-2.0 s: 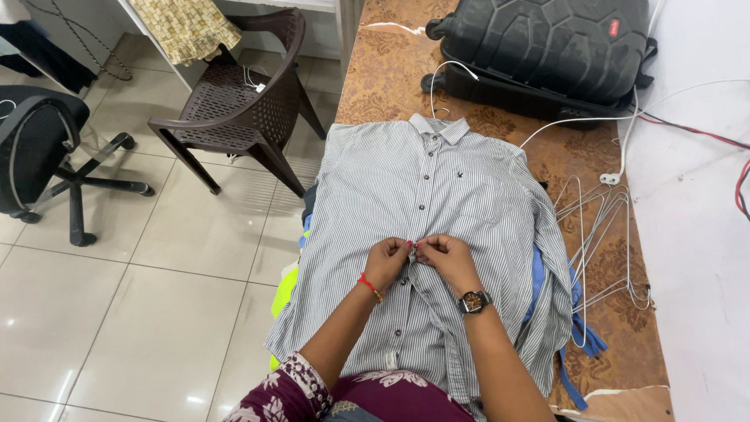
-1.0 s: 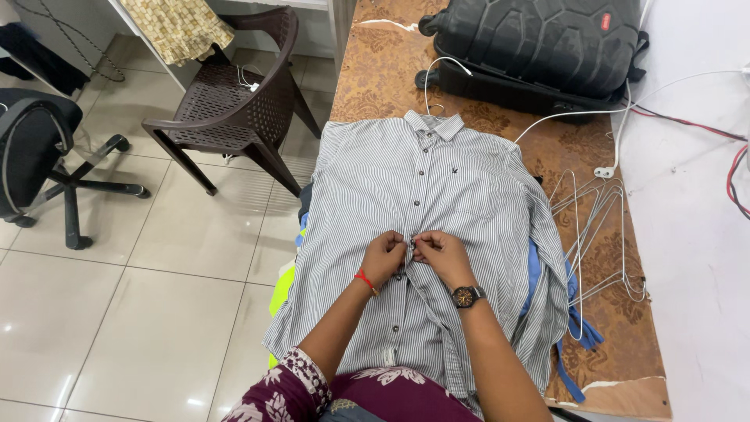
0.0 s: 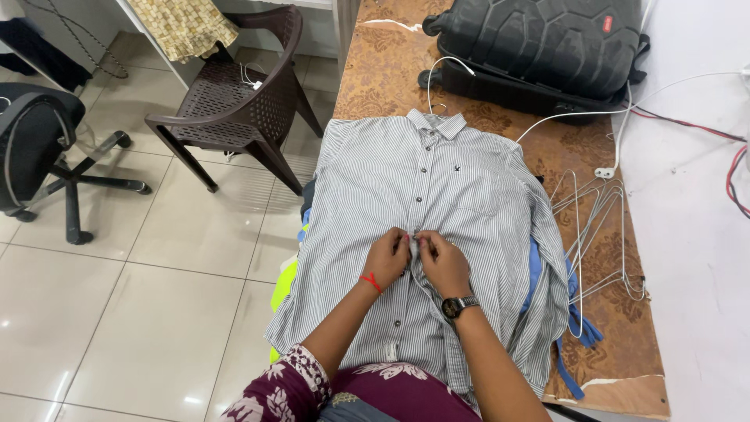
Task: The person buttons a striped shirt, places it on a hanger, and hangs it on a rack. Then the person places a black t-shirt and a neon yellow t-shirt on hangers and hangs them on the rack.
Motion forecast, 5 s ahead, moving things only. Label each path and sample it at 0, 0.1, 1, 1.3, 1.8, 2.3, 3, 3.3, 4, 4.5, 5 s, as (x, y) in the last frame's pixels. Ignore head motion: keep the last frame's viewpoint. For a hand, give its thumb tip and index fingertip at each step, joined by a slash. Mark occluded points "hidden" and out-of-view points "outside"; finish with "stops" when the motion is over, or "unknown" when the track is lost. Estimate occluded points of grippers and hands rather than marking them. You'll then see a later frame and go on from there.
grey striped button-up shirt: (427, 224) (427, 223) (424, 240) (424, 242) (424, 240) (425, 244) (422, 245) (422, 246) (423, 247) (431, 228) (432, 233)
left hand: (408, 238)/(408, 238) (413, 241)/(408, 242) (395, 274)/(394, 268) (406, 292)/(402, 286) (404, 289)/(397, 284) (409, 293)/(401, 293) (407, 293)/(405, 294) (406, 293)/(405, 294) (408, 285)/(409, 291) (430, 249)/(428, 249) (403, 257)/(404, 250)
right hand: (422, 243)/(420, 237) (419, 244)/(421, 237) (418, 288)/(432, 283) (429, 292)/(432, 286) (424, 288)/(431, 285) (419, 295)/(427, 293) (421, 297)/(415, 295) (415, 297)/(417, 296) (414, 294)/(415, 291) (448, 252)/(440, 250) (416, 287)/(424, 278)

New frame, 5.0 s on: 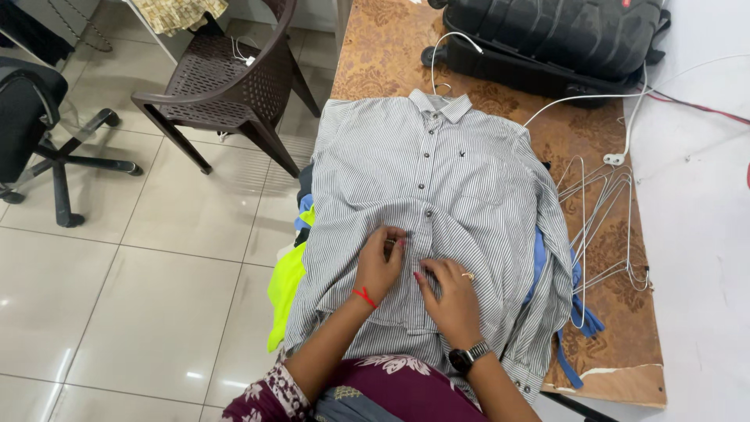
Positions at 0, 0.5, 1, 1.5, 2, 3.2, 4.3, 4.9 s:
left hand: (401, 245)/(403, 237) (402, 258)/(406, 252) (423, 260)/(417, 257) (420, 268)/(418, 267) (418, 269)/(419, 268) (414, 269)/(416, 272) (415, 347)/(402, 349) (424, 241)/(409, 202)
right hand: (415, 276)/(423, 266) (420, 265)/(431, 265) (436, 262)/(438, 259) (434, 270)/(438, 266) (431, 270)/(432, 263) (424, 274)/(425, 269) (463, 258)/(452, 252) (467, 110)/(468, 111)

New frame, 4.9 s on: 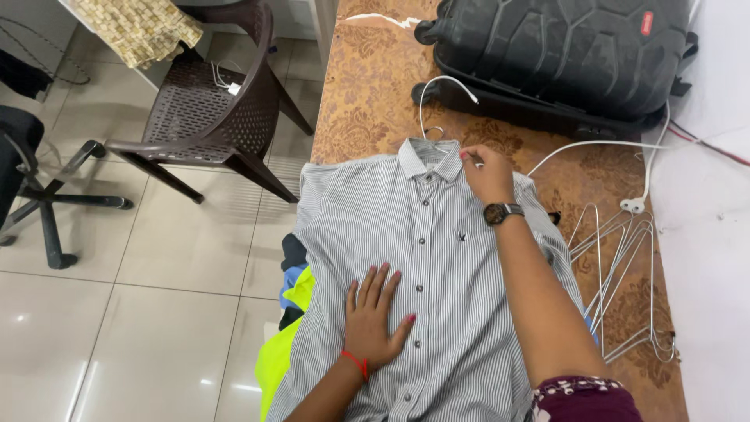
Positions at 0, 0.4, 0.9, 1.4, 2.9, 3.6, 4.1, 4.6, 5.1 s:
grey striped button-up shirt: (428, 287) (426, 267) (432, 294) hidden hidden hidden hidden hidden hidden
wire hanger with black-tipped hook: (431, 140) (438, 145) (450, 155) hidden hidden hidden hidden hidden hidden
left hand: (413, 315)/(396, 269) (401, 323)/(391, 282) (405, 314)/(395, 274) outside unknown
right hand: (462, 153)/(463, 152) (442, 144)/(450, 148) (474, 141)/(471, 144) unknown

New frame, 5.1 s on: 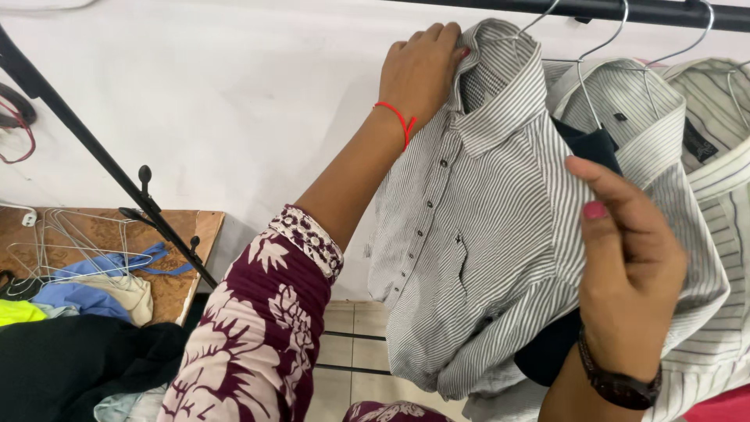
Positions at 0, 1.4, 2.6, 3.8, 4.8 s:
grey striped button-up shirt: (480, 229) (317, 356) hidden hidden hidden
black Jeep t-shirt: (76, 363) (76, 363) (87, 403) (88, 407) outside
left hand: (465, 50)/(455, 39) (176, 376)/(167, 373) (124, 390)/(123, 390) outside outside
right hand: (587, 205)/(582, 170) outside/(104, 421) (64, 370)/(70, 361) outside outside

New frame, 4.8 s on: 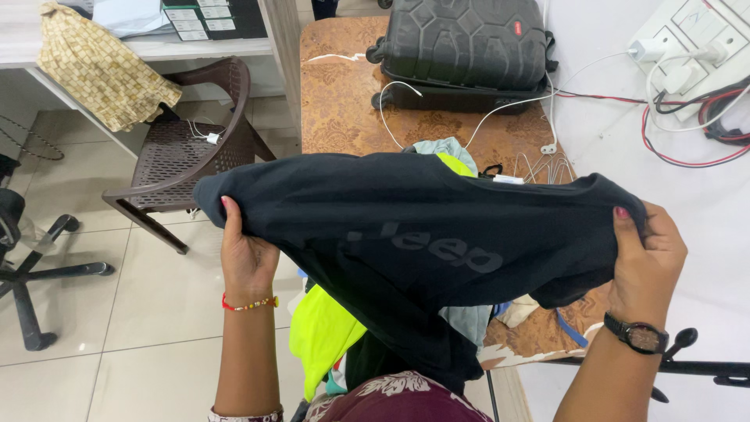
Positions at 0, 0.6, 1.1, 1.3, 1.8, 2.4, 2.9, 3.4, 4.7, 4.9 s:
black Jeep t-shirt: (422, 240) (403, 283) (468, 103) (433, 215) (416, 242) (407, 269) (404, 264) (397, 307) (409, 287) (411, 289)
white wire hanger: hidden hidden hidden hidden hidden hidden hidden hidden (523, 192) (508, 197)
left hand: (223, 199)/(252, 180) (300, 234)/(294, 217) (243, 129)/(248, 82) (276, 307)/(292, 282) (310, 142)/(284, 119) (308, 278)/(301, 279) (259, 284)/(273, 279) (292, 310)/(276, 291) (409, 203)/(400, 202) (410, 201)/(397, 201)
right hand: (620, 210)/(621, 204) (541, 254)/(528, 245) (640, 158)/(649, 94) (640, 290)/(615, 249) (552, 199)/(588, 153) (494, 301)/(493, 306) (534, 313)/(526, 294) (474, 376)/(484, 388) (588, 226)/(582, 211) (583, 222)/(577, 211)

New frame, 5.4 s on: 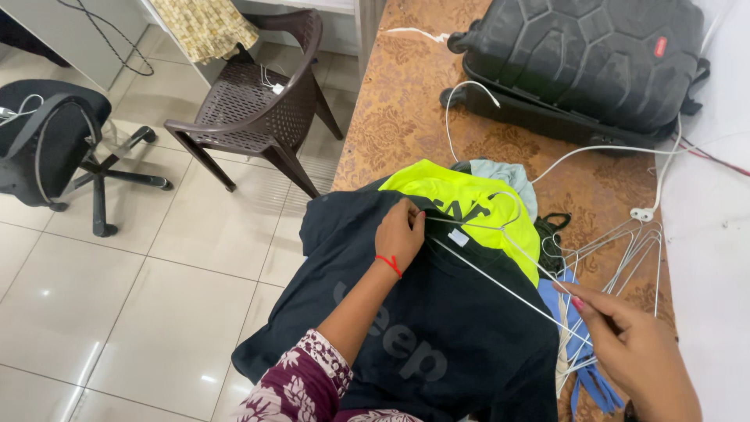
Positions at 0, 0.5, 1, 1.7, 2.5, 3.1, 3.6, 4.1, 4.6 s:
black Jeep t-shirt: (404, 322) (400, 317) (391, 307) (402, 314) (396, 315) (397, 315) (389, 317) (396, 308) (391, 340)
white wire hanger: (498, 252) (455, 235) (449, 230) (441, 219) (440, 215) (449, 225) (440, 214) (465, 214) (504, 306)
left hand: (422, 215)/(415, 217) (440, 248)/(435, 242) (464, 258)/(468, 261) (458, 234)/(459, 236) (459, 228)/(459, 228) (382, 246)/(371, 226) (296, 263)/(297, 266) (290, 230)/(303, 235) (298, 213)/(302, 222)
right hand: (579, 305)/(574, 290) (474, 248)/(465, 242) (472, 258)/(459, 246) (479, 259)/(491, 280) (514, 274)/(510, 283) (499, 259)/(495, 262) (436, 197)/(450, 203) (507, 167)/(500, 175) (582, 254)/(563, 263)

